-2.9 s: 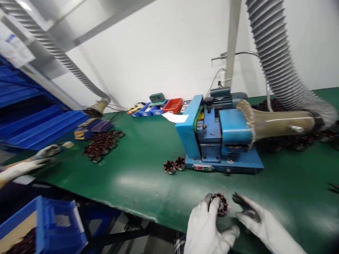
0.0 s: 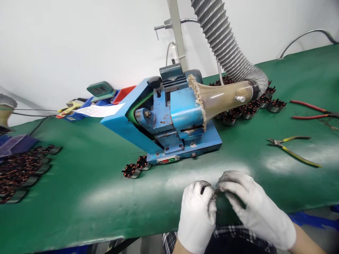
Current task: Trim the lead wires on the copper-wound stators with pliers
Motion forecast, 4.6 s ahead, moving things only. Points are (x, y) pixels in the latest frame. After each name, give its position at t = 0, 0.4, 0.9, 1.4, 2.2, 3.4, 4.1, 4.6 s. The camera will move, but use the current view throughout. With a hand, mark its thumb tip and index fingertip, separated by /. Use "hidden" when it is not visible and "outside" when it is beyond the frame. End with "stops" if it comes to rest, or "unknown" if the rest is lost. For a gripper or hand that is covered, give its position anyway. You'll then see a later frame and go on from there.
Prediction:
copper-wound stator: (212, 195) (210, 199) (204, 204) (208, 218) (208, 213) (212, 190) (218, 202) (219, 203)
yellow-handled cutting pliers: (287, 146) (287, 146) (287, 146) (287, 146) (287, 146) hidden (240, 214) (237, 213)
left hand: (207, 199)/(215, 195) (208, 202)/(209, 188) (210, 208)/(202, 187) unknown
right hand: (228, 192)/(220, 187) (219, 191)/(214, 194) (224, 195)/(216, 201) (224, 195)/(216, 202) (221, 195)/(217, 202) unknown

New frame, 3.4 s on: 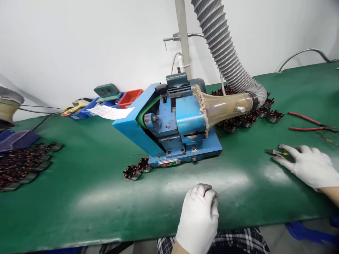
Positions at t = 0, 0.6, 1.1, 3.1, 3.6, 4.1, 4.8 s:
copper-wound stator: (211, 195) (217, 207) (218, 209) hidden hidden hidden hidden
yellow-handled cutting pliers: hidden (238, 220) (235, 219) hidden hidden (286, 154) (286, 154)
copper-wound stator: (132, 172) (132, 172) (132, 172) (126, 174) (190, 193) (203, 195) (199, 201)
left hand: (210, 203)/(216, 199) (211, 206)/(218, 207) (211, 207)/(217, 207) (144, 189)/(138, 177) (195, 227)/(181, 192) (206, 210)/(193, 175) (196, 211)/(194, 188)

